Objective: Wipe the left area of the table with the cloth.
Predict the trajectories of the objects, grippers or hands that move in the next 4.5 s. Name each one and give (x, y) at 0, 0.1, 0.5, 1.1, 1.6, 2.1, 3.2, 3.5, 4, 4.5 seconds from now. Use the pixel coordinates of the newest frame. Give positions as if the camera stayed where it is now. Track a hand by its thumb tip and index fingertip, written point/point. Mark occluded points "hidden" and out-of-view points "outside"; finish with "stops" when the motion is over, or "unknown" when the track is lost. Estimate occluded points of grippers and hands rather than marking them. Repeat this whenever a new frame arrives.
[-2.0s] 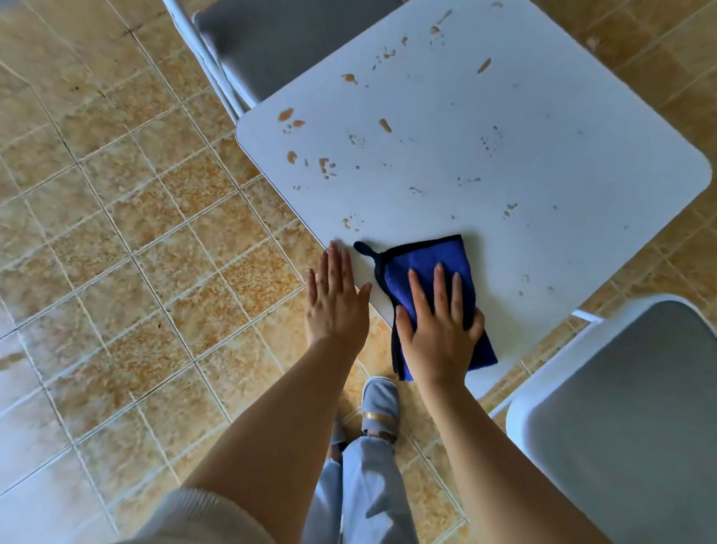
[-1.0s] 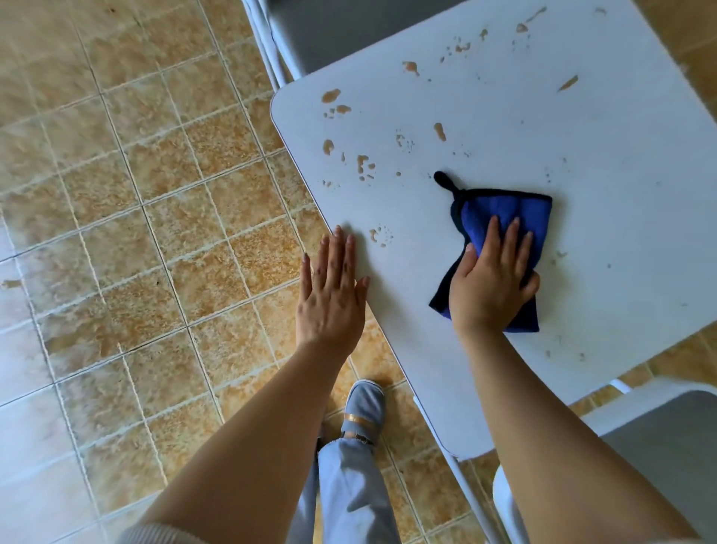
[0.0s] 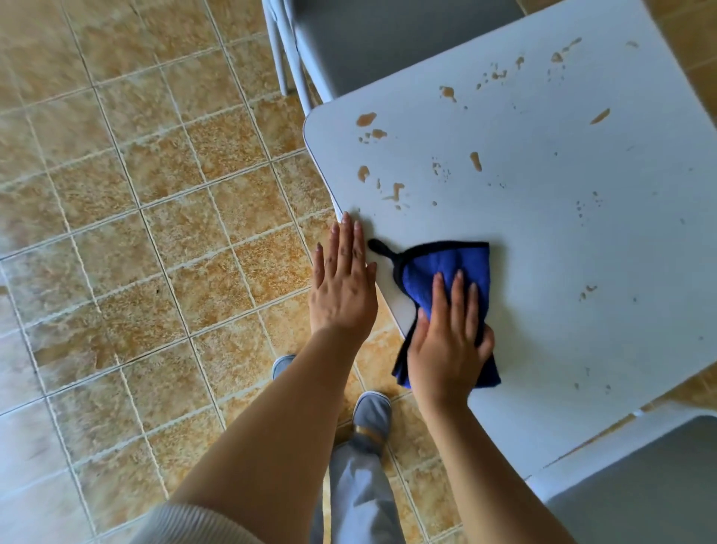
blue cloth with black trim: (447, 313) (466, 313) (417, 230) (392, 225) (401, 213) (444, 215) (429, 170) (387, 131) (439, 180) (476, 256)
left hand: (364, 262)/(348, 222) (362, 257)/(346, 218) (337, 216)/(325, 178) (316, 209)/(316, 159) (326, 195)/(317, 159) (325, 170)/(299, 140) (323, 168)/(297, 140) (311, 168)/(285, 142) (335, 182)/(311, 150) (370, 173)/(348, 137)
right hand: (427, 309)/(445, 280) (451, 300)/(473, 274) (398, 229)/(418, 204) (373, 224)/(395, 197) (381, 211)/(399, 182) (417, 208)/(436, 182) (411, 174)/(418, 142) (362, 140)/(373, 107) (417, 179)/(433, 151) (466, 250)/(480, 220)

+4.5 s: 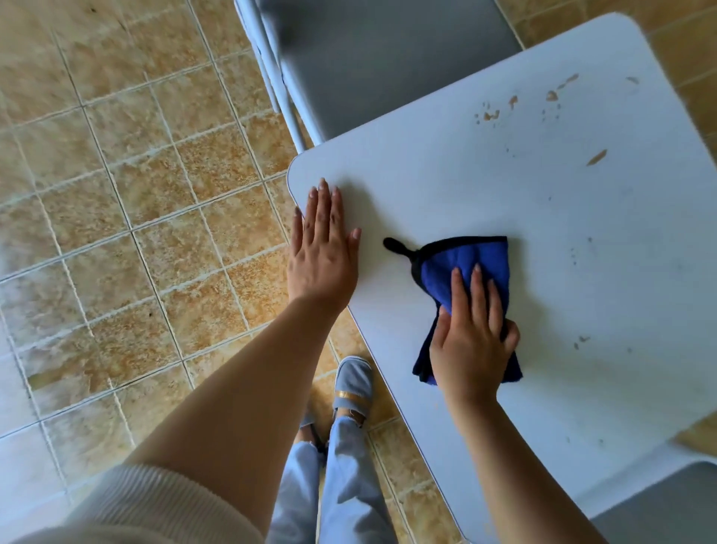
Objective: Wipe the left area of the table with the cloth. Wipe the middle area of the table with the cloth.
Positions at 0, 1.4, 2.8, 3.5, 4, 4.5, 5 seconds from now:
blue cloth with black trim: (466, 308) (500, 381) (622, 375) (682, 355) (642, 387) (608, 312) (613, 367)
left hand: (355, 227)/(333, 188) (439, 296)/(431, 253) (513, 325)/(509, 287) (533, 296)/(528, 256) (529, 294)/(528, 254) (528, 295)/(525, 255) (483, 302)/(479, 263)
right hand: (455, 301)/(470, 270) (479, 379)/(505, 353) (589, 357)/(621, 343) (660, 337)/(692, 327) (628, 374)/(651, 353) (585, 305)/(609, 282) (578, 349)/(605, 334)

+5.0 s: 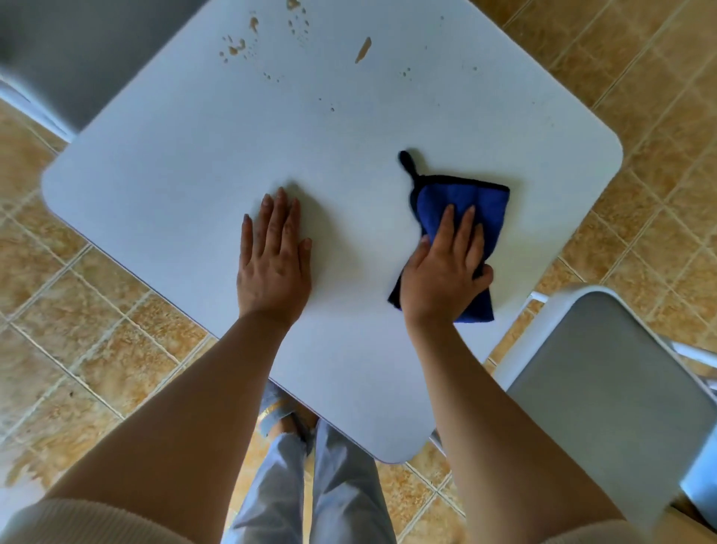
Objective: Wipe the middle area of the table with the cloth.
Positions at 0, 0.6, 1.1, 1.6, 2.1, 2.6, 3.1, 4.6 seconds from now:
blue cloth with black trim: (453, 246) (453, 290) (413, 321) (463, 198) (586, 170) (514, 188) (470, 103) (338, 166)
left hand: (298, 239)/(283, 202) (283, 248)/(272, 209) (301, 237)/(281, 201) (384, 172)/(360, 138) (396, 169)/(376, 133) (395, 169)/(376, 132) (394, 170)/(374, 133) (241, 156)/(227, 122)
right hand: (416, 243)/(438, 218) (427, 274)/(453, 253) (393, 319)/(407, 285) (441, 202)/(460, 173) (571, 154)/(599, 138) (501, 185)/(516, 155) (444, 107)/(458, 72) (312, 167)/(337, 138)

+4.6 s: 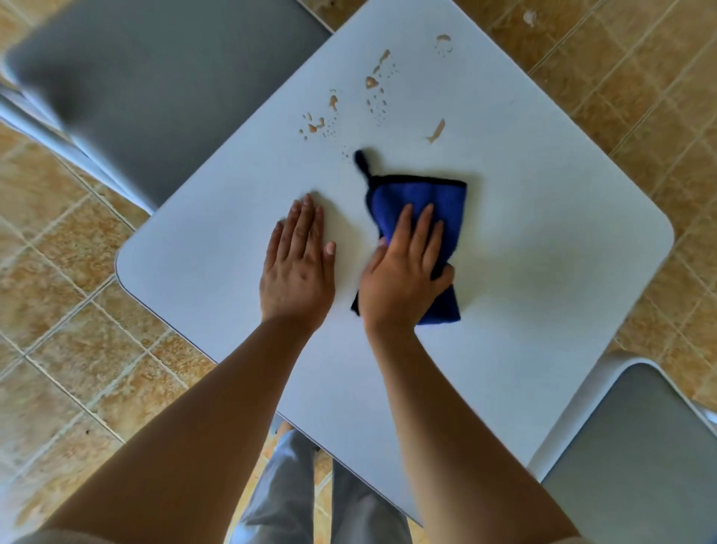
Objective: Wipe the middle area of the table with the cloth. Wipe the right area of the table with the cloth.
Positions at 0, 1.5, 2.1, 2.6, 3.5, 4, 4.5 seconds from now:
blue cloth with black trim: (413, 248) (406, 126) (479, 81) (451, 142) (349, 152) (386, 131) (407, 225)
left hand: (326, 242)/(308, 203) (306, 182)/(277, 147) (308, 181)/(277, 147) (308, 179)/(278, 145) (274, 205)/(239, 176) (265, 220)/(231, 188) (264, 218)/(231, 187)
right hand: (388, 248)/(412, 219) (386, 133)/(390, 102) (456, 76)/(474, 44) (433, 138)/(436, 107) (331, 159)/(329, 122) (349, 137)/(360, 102) (387, 230)/(392, 193)

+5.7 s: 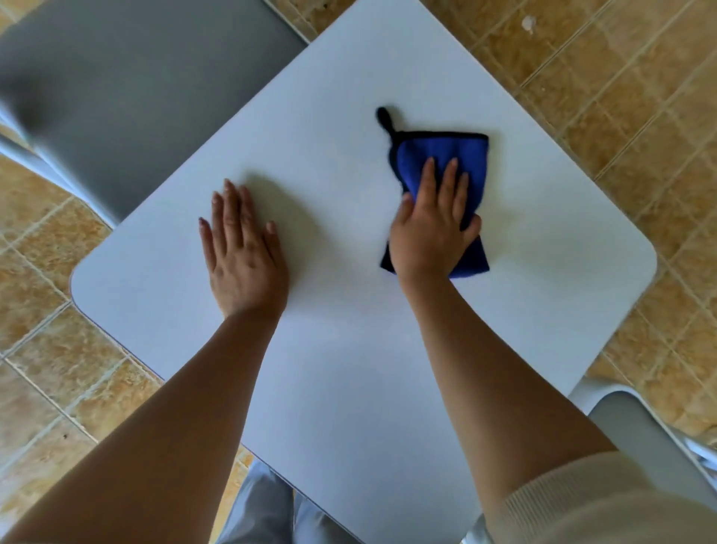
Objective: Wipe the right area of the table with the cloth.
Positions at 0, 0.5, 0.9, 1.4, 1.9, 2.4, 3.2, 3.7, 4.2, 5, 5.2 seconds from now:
blue cloth with black trim: (438, 202) (509, 261) (453, 149) (495, 199) (409, 114) (327, 169) (353, 188) (278, 255) (232, 238) (181, 283) (195, 360)
left hand: (259, 222)/(228, 188) (325, 210)/(300, 170) (323, 209)/(299, 169) (321, 209)/(299, 169) (320, 209)/(297, 170) (239, 253)/(210, 217) (175, 295)/(140, 263) (175, 303)/(138, 270) (128, 332)/(81, 302) (89, 357)/(46, 323) (92, 362)/(56, 326)
right hand: (408, 199)/(432, 171) (486, 250)/(508, 223) (421, 158)/(440, 125) (469, 197)/(490, 168) (383, 119)/(394, 84) (301, 178)/(308, 138) (323, 186)/(342, 149) (260, 267)/(263, 227) (201, 250)/(207, 209) (152, 297)/(151, 255) (175, 374)/(162, 335)

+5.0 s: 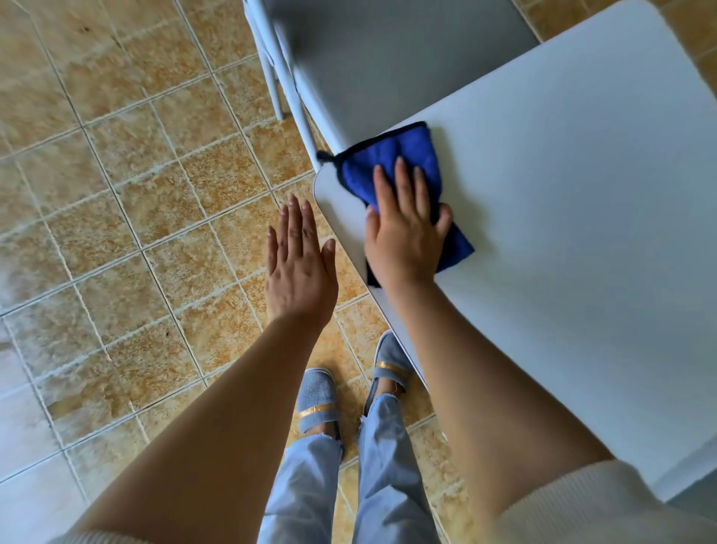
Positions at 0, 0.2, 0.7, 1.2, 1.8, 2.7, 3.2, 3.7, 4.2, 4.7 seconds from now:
blue cloth with black trim: (401, 204) (398, 272) (511, 301) (607, 422) (603, 441) (645, 418) (607, 302) (555, 446) (586, 311) (597, 339)
left hand: (327, 238)/(298, 202) (337, 242)/(309, 205) (433, 290)/(410, 246) (515, 340)/(493, 294) (516, 341)/(497, 299) (512, 338)/(499, 297) (510, 340)/(493, 298) (463, 363)/(447, 322) (461, 366)/(444, 323) (456, 366)/(440, 324)
right hand: (375, 209)/(385, 174) (378, 279)/(379, 242) (480, 301)/(503, 271) (583, 415)/(606, 385) (575, 436)/(601, 404) (626, 408)/(651, 379) (577, 303)/(599, 272) (528, 445)/(551, 409) (557, 309)/(579, 278) (564, 327)/(587, 297)

